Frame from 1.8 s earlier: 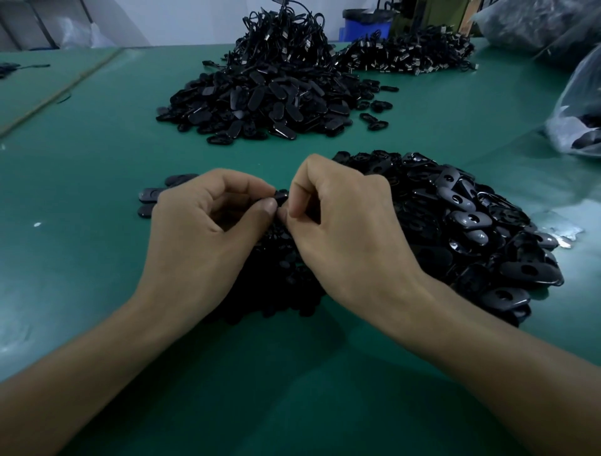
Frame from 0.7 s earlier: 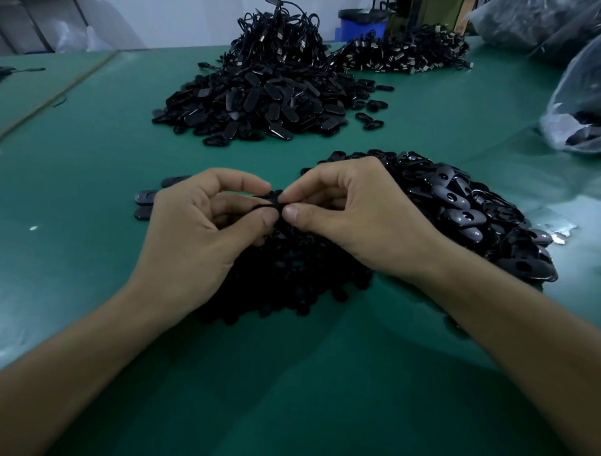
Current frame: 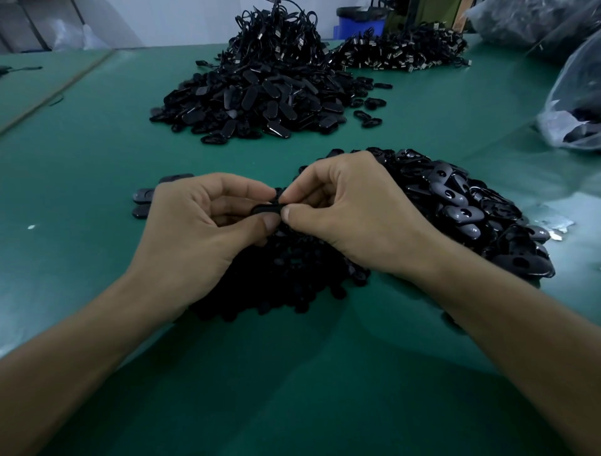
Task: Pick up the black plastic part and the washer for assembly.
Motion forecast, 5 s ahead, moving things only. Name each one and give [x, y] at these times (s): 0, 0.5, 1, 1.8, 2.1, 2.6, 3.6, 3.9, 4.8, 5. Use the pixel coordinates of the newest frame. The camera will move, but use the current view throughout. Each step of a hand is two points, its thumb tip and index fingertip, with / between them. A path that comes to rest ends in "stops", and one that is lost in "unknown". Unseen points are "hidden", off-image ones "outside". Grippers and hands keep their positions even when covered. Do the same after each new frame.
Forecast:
black oval plastic part: [268, 209] [266, 198] [185, 183] [193, 184] [197, 184] [197, 184] hidden hidden hidden hidden
black oval plastic part: hidden hidden hidden [321, 201] [323, 202] [331, 194] [269, 175] [247, 172] [273, 192] [278, 198]
left hand: [280, 221]/[274, 198] [270, 208]/[258, 197] [187, 183]/[189, 161] [260, 199]/[271, 194] [279, 220]/[290, 213] [279, 218]/[288, 211] [276, 187]/[267, 163] [258, 183]/[261, 161] [270, 193]/[269, 172] [273, 199]/[275, 180]
right hand: [282, 212]/[285, 212] [297, 192]/[282, 190] [355, 189]/[359, 191] [323, 200]/[330, 208] [333, 205]/[330, 192] [331, 195]/[329, 187] [290, 201]/[290, 177] [299, 208]/[289, 200] [291, 232]/[292, 232] [287, 227]/[292, 217]

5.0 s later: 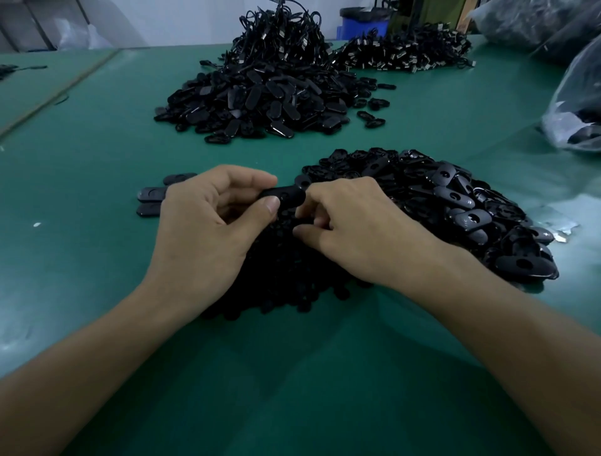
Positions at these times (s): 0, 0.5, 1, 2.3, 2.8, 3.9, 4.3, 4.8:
small black washer: hidden [298, 204] [303, 186] [286, 193] hidden hidden hidden hidden
left hand: [277, 198]/[279, 179] [275, 194]/[272, 179] [273, 200]/[274, 185] [278, 200]/[279, 184] [280, 199]/[279, 179] [277, 202]/[277, 191] [290, 200]/[278, 179] [285, 203]/[281, 186]
right hand: [291, 226]/[296, 216] [298, 206]/[296, 211] [302, 192]/[293, 170] [292, 193]/[288, 190] [290, 190]/[280, 188] [286, 201]/[274, 185] [288, 200]/[285, 191] [287, 201]/[290, 197]

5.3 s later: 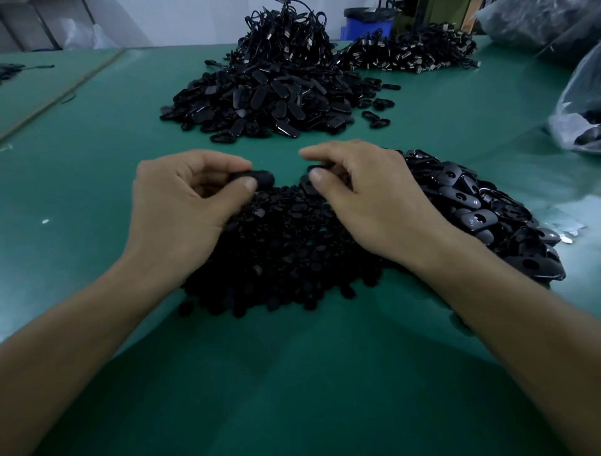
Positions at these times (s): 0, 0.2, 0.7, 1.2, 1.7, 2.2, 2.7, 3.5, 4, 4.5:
black oval plastic part: [252, 180] [206, 166] [191, 188] hidden hidden hidden hidden hidden hidden hidden
black oval plastic part: hidden hidden hidden hidden [310, 159] [277, 179] [279, 181] [283, 185] [267, 178] [262, 177]
left hand: [252, 179]/[250, 165] [204, 162]/[209, 140] [202, 183]/[188, 163] [235, 185]/[242, 179] [284, 194]/[280, 161] [272, 176]/[264, 171] [279, 189]/[276, 167] [271, 182]/[271, 174] [259, 182]/[256, 172] [256, 180]/[250, 171]
right hand: [316, 169]/[300, 149] [337, 185]/[317, 174] [336, 191]/[340, 193] [367, 183]/[346, 172] [323, 151]/[306, 142] [289, 180]/[280, 169] [291, 178]/[293, 178] [293, 179]/[286, 178] [293, 225]/[289, 226] [299, 210]/[294, 214]

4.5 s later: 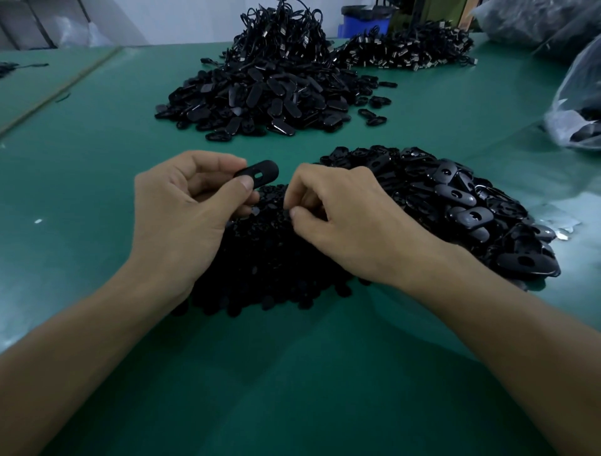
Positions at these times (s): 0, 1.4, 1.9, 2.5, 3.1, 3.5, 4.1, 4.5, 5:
black oval plastic part: [256, 175] [272, 187] [278, 193] [276, 191] [274, 190] [275, 192] [275, 195] [213, 168] [197, 183]
small black washer: [287, 212] [281, 187] hidden hidden hidden hidden hidden hidden hidden
left hand: [251, 178]/[245, 169] [276, 192]/[272, 174] [282, 199]/[283, 181] [274, 204]/[282, 190] [276, 199]/[273, 180] [276, 199]/[276, 185] [282, 201]/[274, 193] [209, 167]/[210, 151] [194, 178]/[189, 162]
right hand: [294, 208]/[289, 212] [292, 190]/[278, 186] [296, 196]/[288, 193] [286, 206]/[276, 201] [286, 198]/[284, 187] [285, 195]/[283, 189] [286, 198]/[288, 197] [351, 176]/[338, 159] [366, 181]/[345, 178]

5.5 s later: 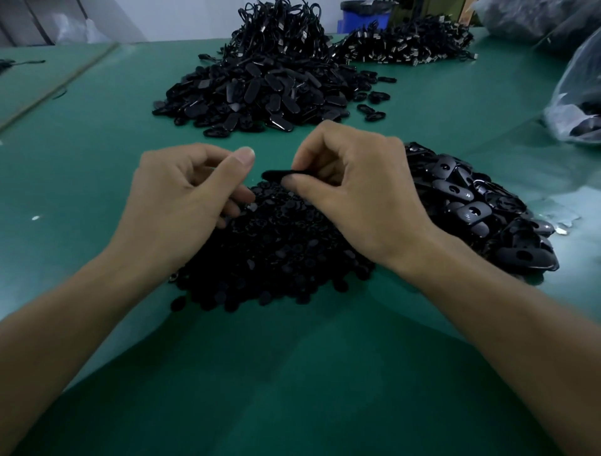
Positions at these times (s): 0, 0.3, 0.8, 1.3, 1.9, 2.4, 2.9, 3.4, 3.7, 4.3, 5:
black oval plastic part: [285, 175] [275, 183] [264, 182] [252, 170] [254, 166] [258, 174] [266, 172] [268, 179] [265, 182] [267, 185] [270, 189]
small black washer: hidden hidden hidden hidden hidden [282, 195] [275, 181] hidden hidden hidden hidden
left hand: [244, 146]/[251, 168] [259, 170]/[261, 175] [275, 188]/[269, 164] [265, 174]/[262, 161] [253, 174]/[252, 152] [257, 180]/[257, 162] [269, 183]/[266, 167] [265, 186]/[262, 172] [268, 189]/[266, 176] [275, 192]/[274, 179] [277, 197]/[281, 182]
right hand: [288, 178]/[298, 173] [268, 197]/[281, 180] [278, 181]/[281, 175] [279, 192]/[274, 190] [278, 218]/[279, 222] [288, 196]/[293, 199] [276, 187]/[280, 178] [288, 171]/[269, 157] [289, 171]/[275, 176] [283, 174]/[270, 171] [285, 185]/[274, 183]

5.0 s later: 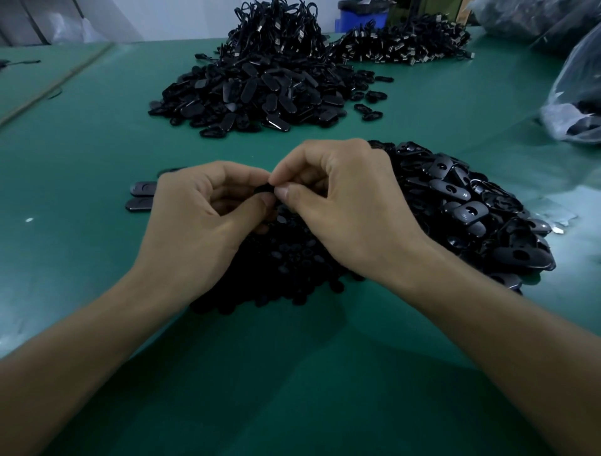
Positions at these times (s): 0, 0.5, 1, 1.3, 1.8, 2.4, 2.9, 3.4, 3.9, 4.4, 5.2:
black oval plastic part: [266, 190] [272, 192] [268, 193] [266, 193] [265, 184] [265, 188] [267, 187] [263, 186] [263, 184] [257, 175] [265, 180]
left hand: [273, 198]/[277, 183] [277, 201]/[284, 178] [276, 207]/[285, 189] [277, 199]/[280, 183] [275, 191]/[269, 170] [274, 196]/[269, 176] [274, 192]/[274, 172] [275, 195]/[270, 173] [271, 192]/[266, 175] [264, 181]/[261, 173] [274, 184]/[272, 173]
right hand: [281, 186]/[270, 184] [283, 187]/[284, 185] [283, 197]/[267, 195] [282, 194]/[273, 181] [281, 191]/[280, 182] [279, 194]/[276, 189] [283, 196]/[282, 186] [282, 191]/[280, 187] [278, 190]/[270, 177] stops

